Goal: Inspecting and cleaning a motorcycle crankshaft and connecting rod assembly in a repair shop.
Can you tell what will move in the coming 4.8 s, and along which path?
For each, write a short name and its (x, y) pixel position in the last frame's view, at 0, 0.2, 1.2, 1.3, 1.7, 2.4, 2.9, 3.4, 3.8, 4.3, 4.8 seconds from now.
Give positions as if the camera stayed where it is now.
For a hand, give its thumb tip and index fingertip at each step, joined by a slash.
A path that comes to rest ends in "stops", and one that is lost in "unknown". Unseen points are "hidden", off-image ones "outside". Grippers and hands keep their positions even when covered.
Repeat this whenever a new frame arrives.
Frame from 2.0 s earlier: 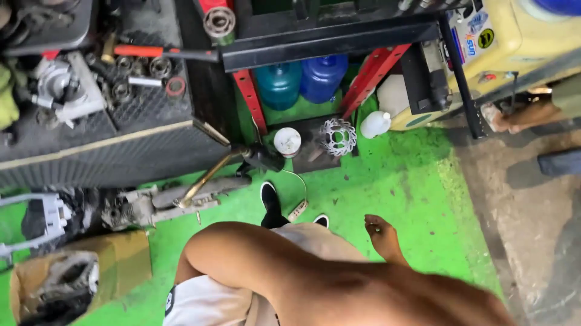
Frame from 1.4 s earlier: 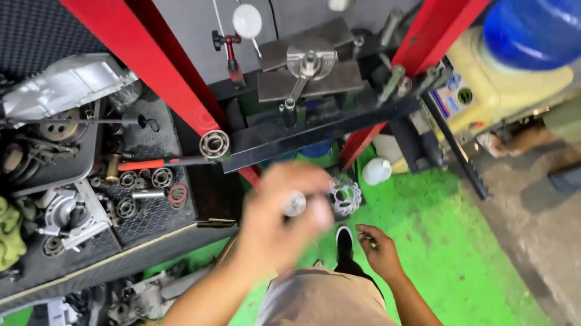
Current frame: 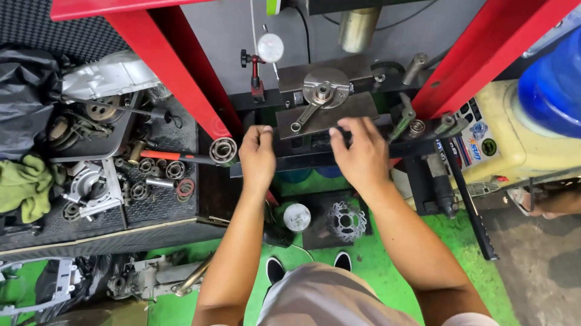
steel crankshaft half with connecting rod: (323, 92) (323, 92) (327, 92) (329, 93) (329, 86) (341, 88) (383, 146) (425, 187) (443, 218) (446, 267) outside
left hand: (269, 130)/(274, 135) (289, 135)/(291, 134) (274, 231)/(277, 224) (275, 235)/(277, 229) (275, 240)/(278, 233) (276, 229)/(283, 223) (348, 174)/(351, 139) (414, 188)/(422, 173) (424, 202)/(435, 196) (432, 220)/(453, 231) (561, 297)/(576, 311)
right hand: (335, 132)/(341, 127) (332, 138)/(339, 134) (319, 99)/(337, 93) (326, 99)/(340, 91) (305, 101)/(347, 64) (315, 108)/(362, 57) (342, 166)/(431, 125) (393, 229)/(487, 173) (471, 275)/(490, 258) (444, 321)/(466, 316) outside

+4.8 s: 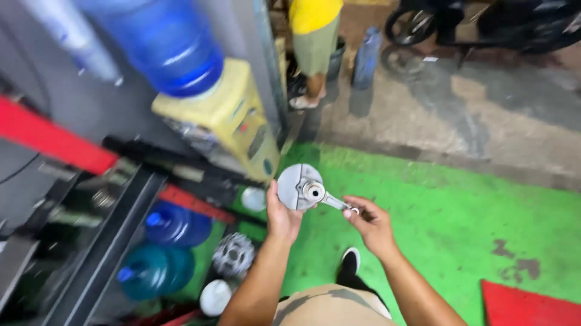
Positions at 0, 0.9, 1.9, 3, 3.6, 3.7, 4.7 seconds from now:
steel crankshaft half with connecting rod: (310, 191) (336, 75) (337, 33) (330, 39) (331, 39) (331, 38) (334, 11)
left hand: (274, 176)/(293, 169) (313, 60)/(324, 71) (315, 36)/(323, 36) (307, 44)/(317, 43) (309, 39)/(318, 37) (310, 38)/(319, 35) (330, 18)/(324, 11)
right hand: (344, 211)/(345, 198) (370, 86)/(367, 84) (370, 29)/(366, 29) (362, 39)/(358, 36) (363, 41)/(359, 37) (364, 36)/(360, 32) (368, 24)/(361, 18)

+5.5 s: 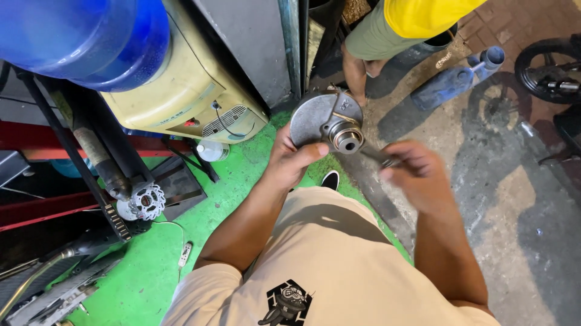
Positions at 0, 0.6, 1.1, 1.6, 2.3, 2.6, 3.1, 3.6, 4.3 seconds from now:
steel crankshaft half with connecting rod: (337, 129) (335, 131) (333, 128) (332, 127) (336, 128) (338, 125) (340, 119) (344, 115) (344, 106)
left hand: (328, 146)/(325, 120) (323, 145)/(321, 120) (321, 143)/(318, 119) (324, 140)/(319, 113) (335, 147)/(329, 121) (321, 147)/(323, 120) (319, 153)/(330, 117) (324, 136)/(334, 109) (316, 95)/(345, 108)
right hand: (381, 171)/(388, 150) (397, 156)/(408, 133) (387, 162)/(398, 141) (381, 157)/(392, 141) (379, 153)/(387, 139) (375, 150)/(385, 135) (374, 151)/(385, 132) (394, 131)/(411, 106) (377, 125)/(405, 104)

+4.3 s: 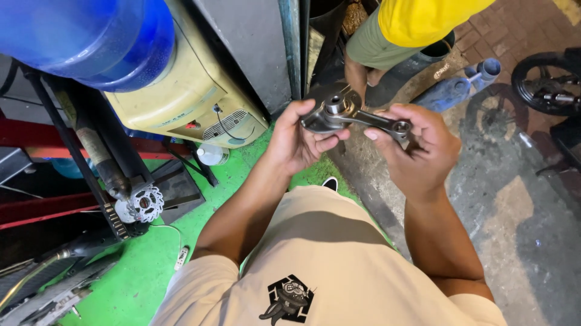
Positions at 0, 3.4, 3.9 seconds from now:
steel crankshaft half with connecting rod: (340, 110) outside (355, 48)
left hand: (313, 100)/(341, 113) (362, 25)/(384, 20) (351, 63)/(359, 68)
right hand: (370, 129)/(397, 109) outside (351, 142)/(367, 148)

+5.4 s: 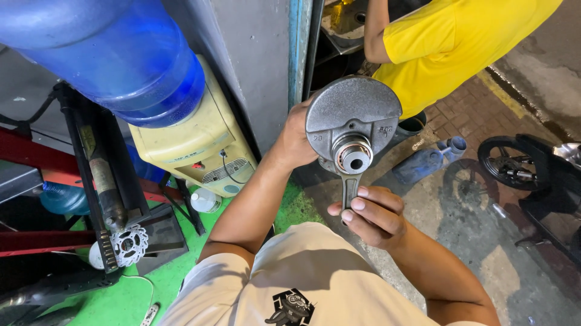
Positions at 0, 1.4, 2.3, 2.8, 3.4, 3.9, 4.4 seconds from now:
steel crankshaft half with connecting rod: (353, 131) (356, 127) (266, 191) outside outside outside outside
left hand: (347, 126)/(348, 114) (351, 120)/(351, 113) (281, 191)/(283, 187) (89, 318)/(123, 296) outside outside outside
right hand: (335, 203)/(345, 216) (340, 202)/(354, 212) (266, 210)/(268, 197) outside outside outside outside

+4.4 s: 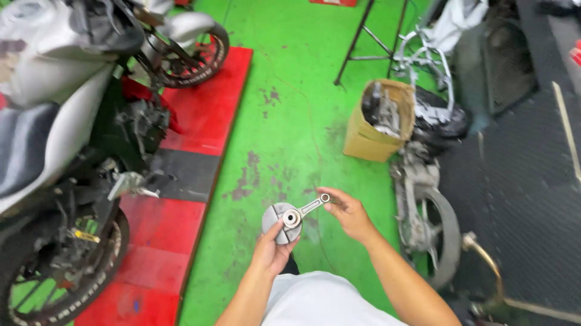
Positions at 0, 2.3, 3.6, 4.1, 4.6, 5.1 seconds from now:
steel crankshaft half with connecting rod: (288, 220) outside outside outside outside outside
left hand: (283, 221)/(285, 215) outside outside outside outside outside

